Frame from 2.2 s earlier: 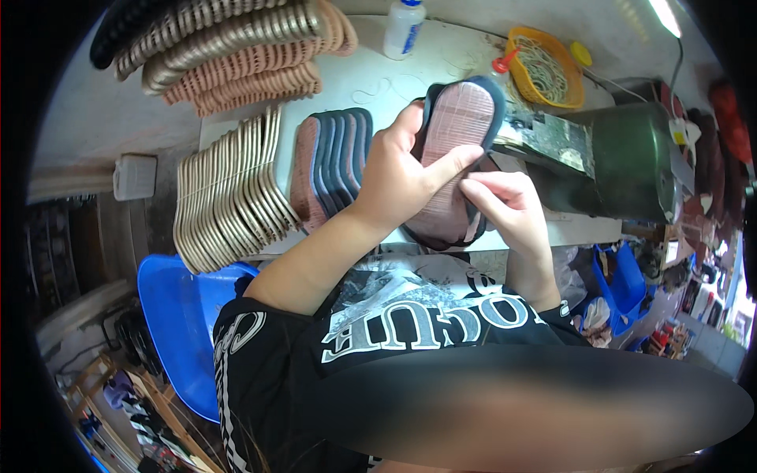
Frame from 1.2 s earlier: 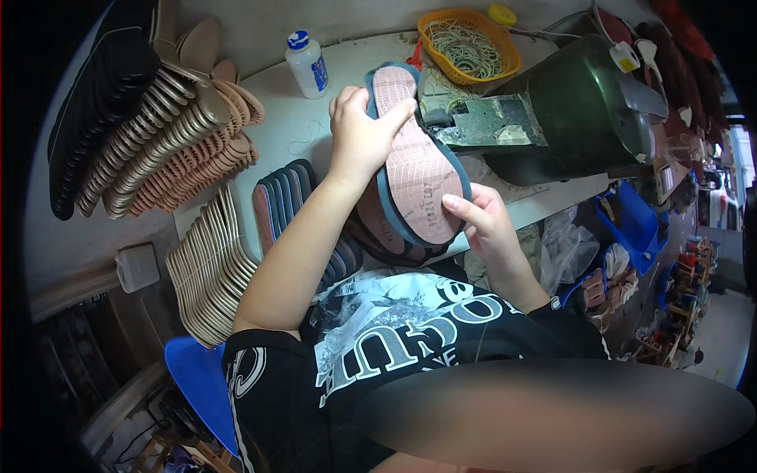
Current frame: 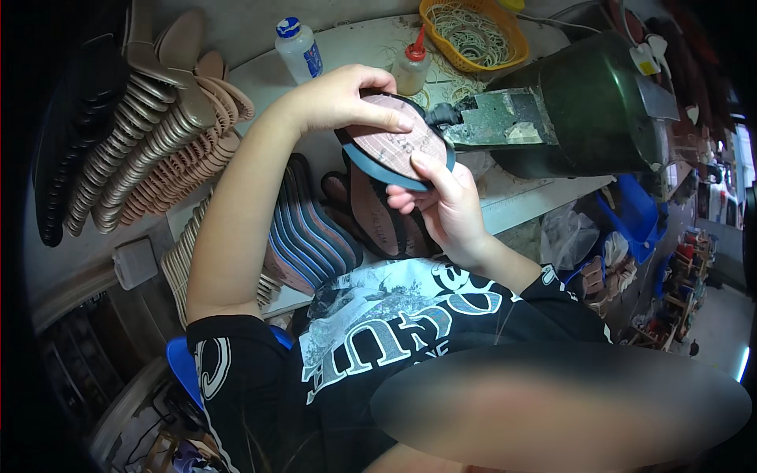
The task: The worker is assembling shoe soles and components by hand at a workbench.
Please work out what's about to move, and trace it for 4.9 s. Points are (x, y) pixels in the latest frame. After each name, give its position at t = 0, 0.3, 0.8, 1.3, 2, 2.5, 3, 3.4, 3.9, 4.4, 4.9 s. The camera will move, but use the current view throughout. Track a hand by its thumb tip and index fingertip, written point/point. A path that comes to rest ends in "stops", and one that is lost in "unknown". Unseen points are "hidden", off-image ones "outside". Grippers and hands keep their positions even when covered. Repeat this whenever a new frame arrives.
pink insole with black edging: (388, 136) (374, 134) (355, 183) (426, 190) (420, 161) (398, 121) (399, 116) (374, 120) (348, 159) (369, 206) (445, 185)
left hand: (402, 129)/(389, 109) (394, 125)/(364, 116) (392, 143)/(353, 154) (423, 156)/(392, 190) (396, 104)/(368, 138) (384, 82)/(349, 53) (396, 127)/(367, 91) (374, 124)/(346, 104) (380, 140)/(350, 146) (390, 149)/(362, 167) (415, 144)/(378, 183)
right hand: (423, 158)/(399, 161) (432, 139)/(400, 146) (436, 136)/(411, 150) (427, 192)/(414, 185) (429, 219)/(411, 230) (430, 162)/(407, 173) (435, 163)/(399, 176) (434, 147)/(401, 170) (435, 139)/(401, 158) (439, 139)/(410, 159) (482, 205)/(465, 210)

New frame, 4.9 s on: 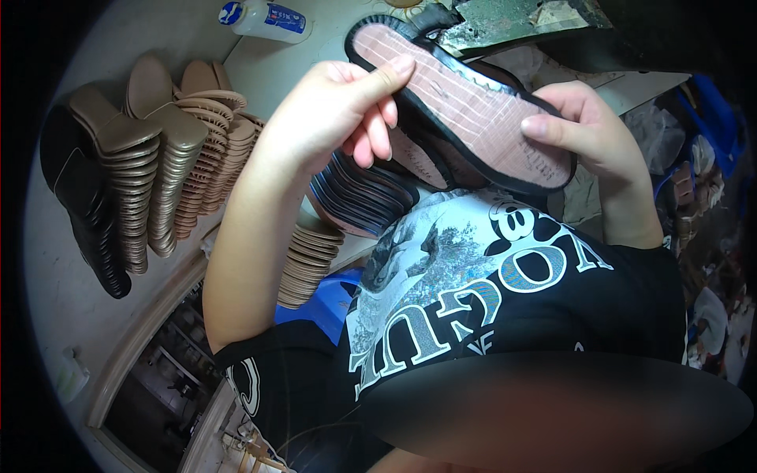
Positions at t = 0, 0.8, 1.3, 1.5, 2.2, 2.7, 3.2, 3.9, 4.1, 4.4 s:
pink insole with black edging: (461, 109) (408, 145) (427, 154) stops
pink insole with black edging: hidden hidden (359, 184) (359, 185) (380, 145) (407, 93) (420, 77) (399, 72) (382, 65) (372, 62)
left hand: (416, 65)/(391, 122) (374, 157)/(369, 147) (344, 167)/(322, 156) (311, 158)/(311, 129) (386, 141)/(350, 100) (372, 29)/(356, 24) (382, 8)/(366, 20) (398, 65)/(397, 17) (388, 52)/(369, 22) (378, 45)/(348, 42)
right hand: (526, 122)/(509, 129) (445, 152)/(434, 127) (407, 218)/(388, 187) (430, 222)/(402, 209) (420, 166)/(424, 162) (455, 137)/(434, 127) (471, 137)/(451, 135) (434, 107)/(413, 116) (422, 87)/(403, 99) (426, 61)/(400, 75)

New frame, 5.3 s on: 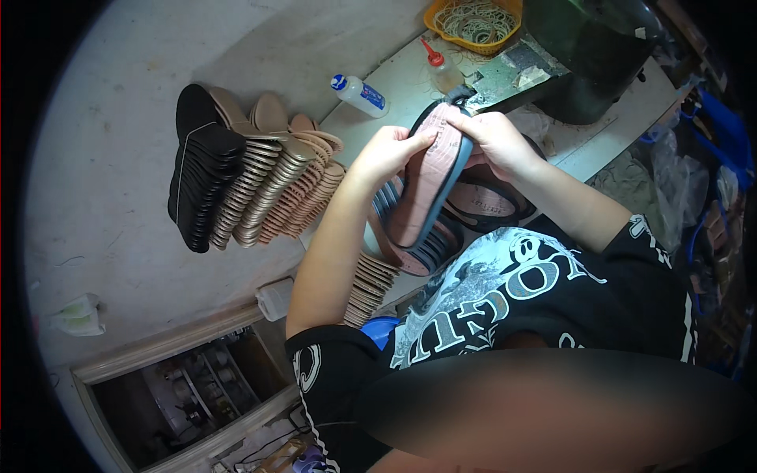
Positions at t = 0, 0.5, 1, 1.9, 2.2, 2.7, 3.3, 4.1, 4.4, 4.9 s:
pink insole with black edging: (429, 174) (477, 158) (466, 145) (434, 112) (424, 116) (403, 151) (399, 158) (486, 150) (448, 155) (423, 209)
left hand: (434, 135)/(426, 153) (446, 133)/(444, 172) (435, 130)/(427, 157) (429, 111)/(416, 85) (428, 118)/(412, 107) (433, 136)/(420, 135) (427, 131)/(419, 136) (449, 125)/(433, 157) (401, 117)/(413, 130) (363, 166)/(416, 179)
right hand: (453, 115)/(445, 136) (476, 171)/(471, 172) (489, 171)/(481, 171) (455, 130)/(448, 146) (459, 117)/(448, 143) (458, 114)/(444, 127) (447, 108)/(439, 128) (501, 155)/(492, 155) (473, 176)/(463, 169) (476, 245)/(477, 233)

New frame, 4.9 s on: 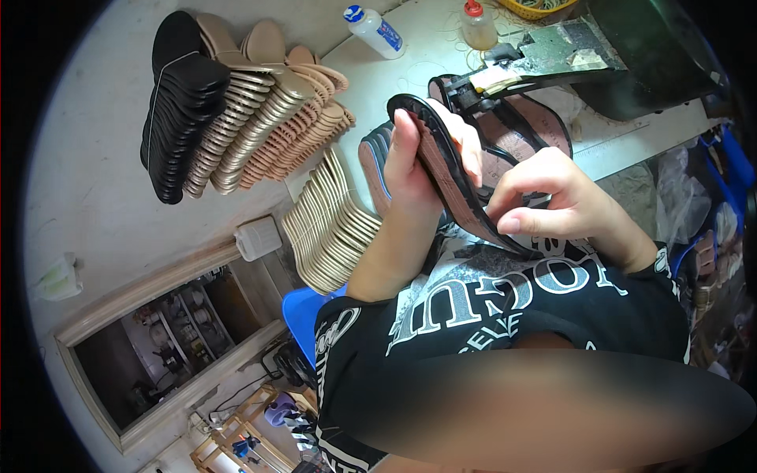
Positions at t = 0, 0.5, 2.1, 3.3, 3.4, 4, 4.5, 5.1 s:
pink insole with black edging: (452, 180) (473, 188) (420, 228) (449, 149) (440, 147) hidden hidden (437, 164)
pink insole with black edging: hidden hidden hidden (420, 172) (414, 188) (432, 172) (465, 143) (476, 99)
left hand: (383, 114)/(449, 141) (383, 127)/(443, 113) (343, 189)/(368, 171) (422, 183)/(417, 180) (406, 190)/(399, 188) (400, 146)/(393, 129) (464, 124)/(452, 116) (461, 52)/(441, 45)
right hand: (506, 234)/(505, 217) (500, 224)/(497, 211) (475, 278)/(448, 247) (478, 192)/(455, 171) (475, 189)/(448, 173) (483, 227)/(461, 195) (494, 171)/(493, 181) (517, 148)/(503, 146)

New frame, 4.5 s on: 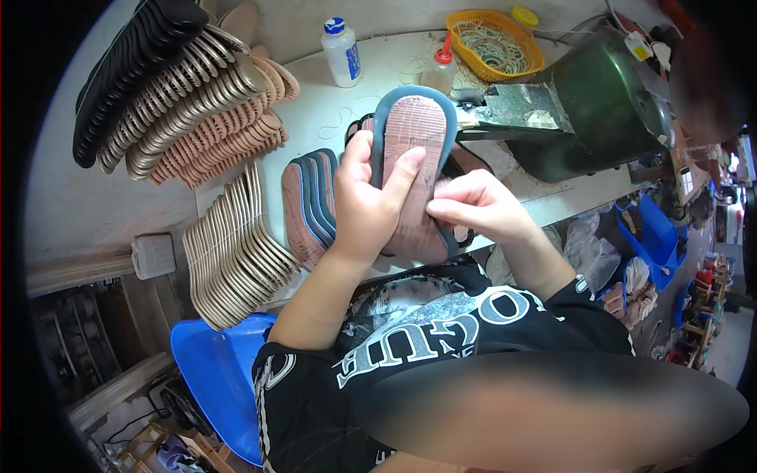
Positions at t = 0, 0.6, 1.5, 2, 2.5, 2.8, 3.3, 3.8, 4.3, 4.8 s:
pink insole with black edging: (412, 177) (427, 139) (433, 128) (398, 135) (396, 169) (401, 198) (415, 217) (425, 210) (433, 197) (424, 188)
left hand: (419, 157)/(404, 148) (425, 92)/(406, 83) (418, 74)/(389, 87) (366, 68)/(334, 68) (392, 154)/(387, 133) (392, 188)/(382, 158) (408, 208)/(405, 176) (442, 217)/(441, 191) (458, 208)/(455, 187) (425, 170)/(415, 145)
right hand: (435, 211)/(430, 222) (460, 193)/(442, 190) (460, 183)/(439, 189) (434, 183)/(417, 194) (465, 180)/(469, 174) (489, 170)/(484, 182) (479, 193)/(480, 185) (485, 195)/(490, 187) (494, 212)/(495, 201) (473, 229)/(445, 220)

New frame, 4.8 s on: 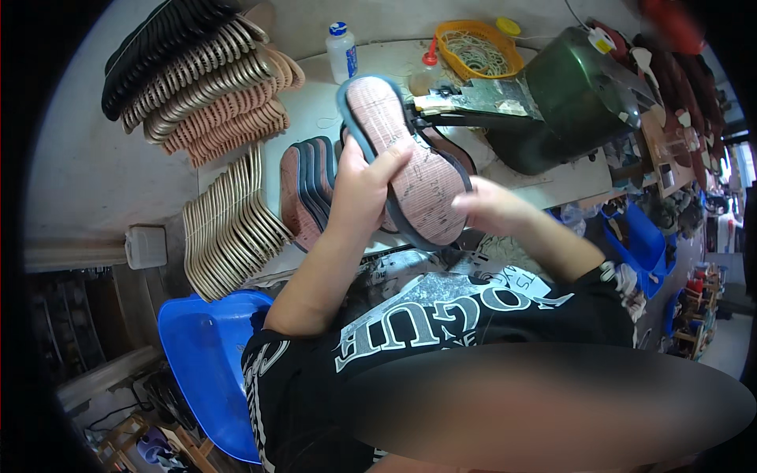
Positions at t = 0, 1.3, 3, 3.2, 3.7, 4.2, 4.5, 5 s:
pink insole with black edging: (405, 160) (406, 110) (437, 149) (432, 142) (425, 116) (409, 90) (401, 95) (363, 119)
left hand: (405, 140)/(398, 123) (394, 75)/(370, 80) (433, 118)/(406, 147) (420, 106)/(394, 129) (402, 74)/(377, 99) (405, 60)/(377, 45) (412, 102)/(397, 89) (416, 108)/(393, 109)
right hand: (448, 195)/(424, 192) (434, 132)/(415, 138) (437, 137)/(427, 135) (429, 127)/(418, 130) (437, 158)/(424, 163) (430, 114)/(413, 123) (436, 103)/(411, 115) (440, 101)/(416, 109)

